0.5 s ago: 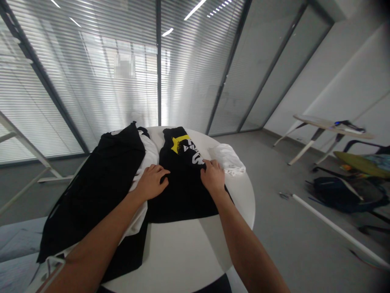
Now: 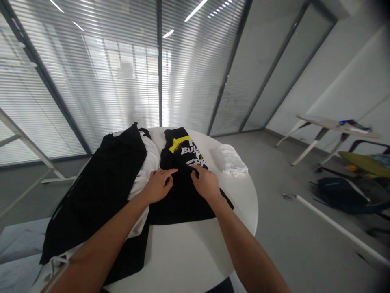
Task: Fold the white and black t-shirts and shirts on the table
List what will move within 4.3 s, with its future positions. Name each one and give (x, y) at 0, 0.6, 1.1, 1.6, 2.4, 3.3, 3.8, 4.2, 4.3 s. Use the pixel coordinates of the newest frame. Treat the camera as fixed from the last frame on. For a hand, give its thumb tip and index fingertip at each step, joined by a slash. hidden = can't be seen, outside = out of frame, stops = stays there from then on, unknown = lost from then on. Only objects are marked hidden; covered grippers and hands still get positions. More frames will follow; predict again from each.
black t-shirt with white and yellow print: (183, 177) (182, 178) (181, 177) (182, 178) (182, 178) (182, 177) (181, 178) (181, 183) (181, 188)
left hand: (172, 180)/(178, 171) (176, 181)/(182, 167) (173, 176)/(178, 168) (178, 179)/(179, 165) (172, 196)/(180, 194) (163, 179)/(163, 184) (167, 186)/(163, 180) (168, 193)/(159, 196) (167, 201)/(156, 204)
right hand: (195, 172)/(192, 166) (189, 172)/(186, 169) (184, 185)/(181, 174) (185, 174)/(184, 168) (176, 195)/(180, 195) (177, 204)/(178, 203) (184, 187)/(186, 174) (187, 186)/(188, 179) (189, 179)/(192, 182)

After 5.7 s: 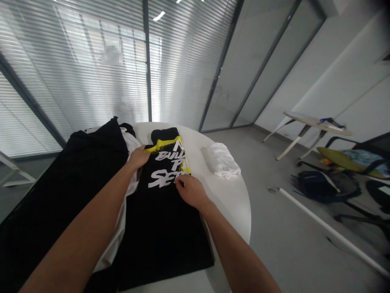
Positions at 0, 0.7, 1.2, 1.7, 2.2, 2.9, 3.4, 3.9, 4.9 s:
black t-shirt with white and yellow print: (167, 203) (168, 206) (169, 211) stops
left hand: (153, 152)/(147, 146) (150, 156)/(153, 150) (160, 155)/(154, 151) (152, 163)/(154, 165) (157, 156)/(155, 153) (161, 154)/(159, 160) (163, 156)/(165, 153) (165, 156)/(169, 147) (161, 151)/(167, 151)
right hand: (178, 182)/(175, 183) (193, 181)/(188, 179) (193, 179)/(190, 171) (191, 184)/(189, 187) (180, 170)/(181, 159) (189, 175)/(189, 169) (189, 166)/(189, 167) (196, 155)/(193, 153) (199, 160)/(197, 152)

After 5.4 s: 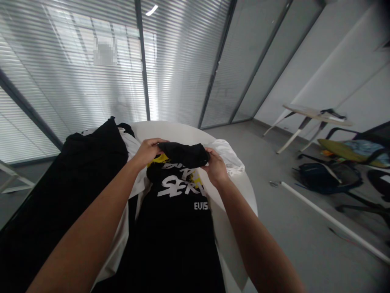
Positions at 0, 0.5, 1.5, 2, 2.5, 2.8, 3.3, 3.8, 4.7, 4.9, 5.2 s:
black t-shirt with white and yellow print: (174, 214) (175, 215) (175, 211) (175, 210) (175, 211) (175, 210) (175, 209) (175, 210) (175, 206) stops
left hand: (167, 147)/(169, 143) (159, 148)/(162, 148) (161, 149)/(162, 140) (160, 148)/(160, 139) (159, 147)/(155, 144) (162, 150)/(162, 142) (161, 150)/(165, 144) (160, 159)/(160, 144) (159, 141)/(158, 136) (156, 138)/(153, 132) (156, 139)/(160, 142)
right hand: (205, 154)/(203, 151) (199, 156)/(201, 149) (194, 146)/(191, 144) (196, 149)/(197, 142) unknown

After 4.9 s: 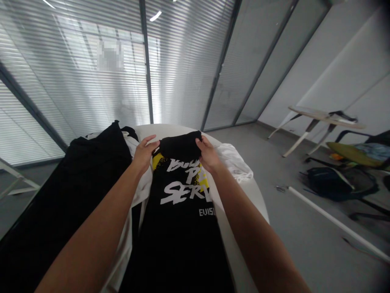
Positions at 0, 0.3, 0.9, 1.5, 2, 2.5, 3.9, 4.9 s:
left hand: (160, 143)/(157, 137) (161, 144)/(164, 147) (159, 148)/(163, 139) (160, 145)/(160, 131) (163, 145)/(162, 137) (164, 149)/(164, 136) (161, 156)/(150, 149) (163, 159)/(157, 156)
right hand: (196, 139)/(194, 136) (195, 136)/(193, 132) (200, 136)/(197, 133) (199, 140)/(198, 135) (198, 149)/(197, 144) (200, 150)/(199, 146) (191, 160)/(191, 153) (193, 154)/(190, 155)

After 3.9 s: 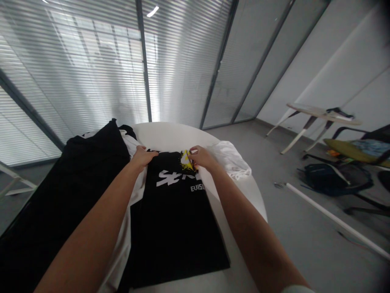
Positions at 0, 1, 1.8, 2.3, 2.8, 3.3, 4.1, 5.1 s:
black t-shirt with white and yellow print: (176, 212) (176, 212) (177, 212) (177, 212) (177, 212) (177, 212) (175, 189) (176, 200)
left hand: (159, 153)/(148, 147) (162, 157)/(156, 154) (171, 161)/(169, 153) (162, 156)/(159, 152) (158, 156)/(157, 147) (156, 159)/(159, 156) (155, 145)/(157, 141) (175, 161)/(167, 167)
right hand: (189, 157)/(189, 151) (191, 152)/(188, 152) (181, 157)/(181, 151) (186, 154)/(188, 149) (189, 154)/(191, 147) (192, 153)/(189, 148) (196, 146)/(196, 140) (179, 162)/(183, 163)

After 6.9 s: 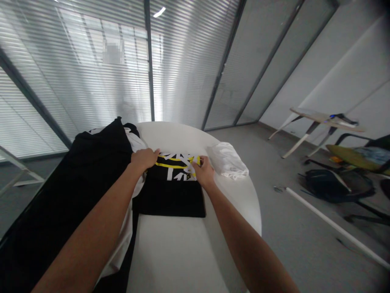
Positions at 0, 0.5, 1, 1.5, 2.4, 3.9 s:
black t-shirt with white and yellow print: (174, 185) (174, 183) (175, 186) (174, 192) (171, 169) (170, 175)
left hand: (159, 151)/(151, 157) (157, 164)/(156, 159) (139, 169)/(141, 163) unknown
right hand: (194, 162)/(198, 158) (197, 161)/(199, 154) (209, 164)/(202, 156) (195, 170)/(196, 174) (193, 171)/(191, 155) (176, 173)/(176, 163)

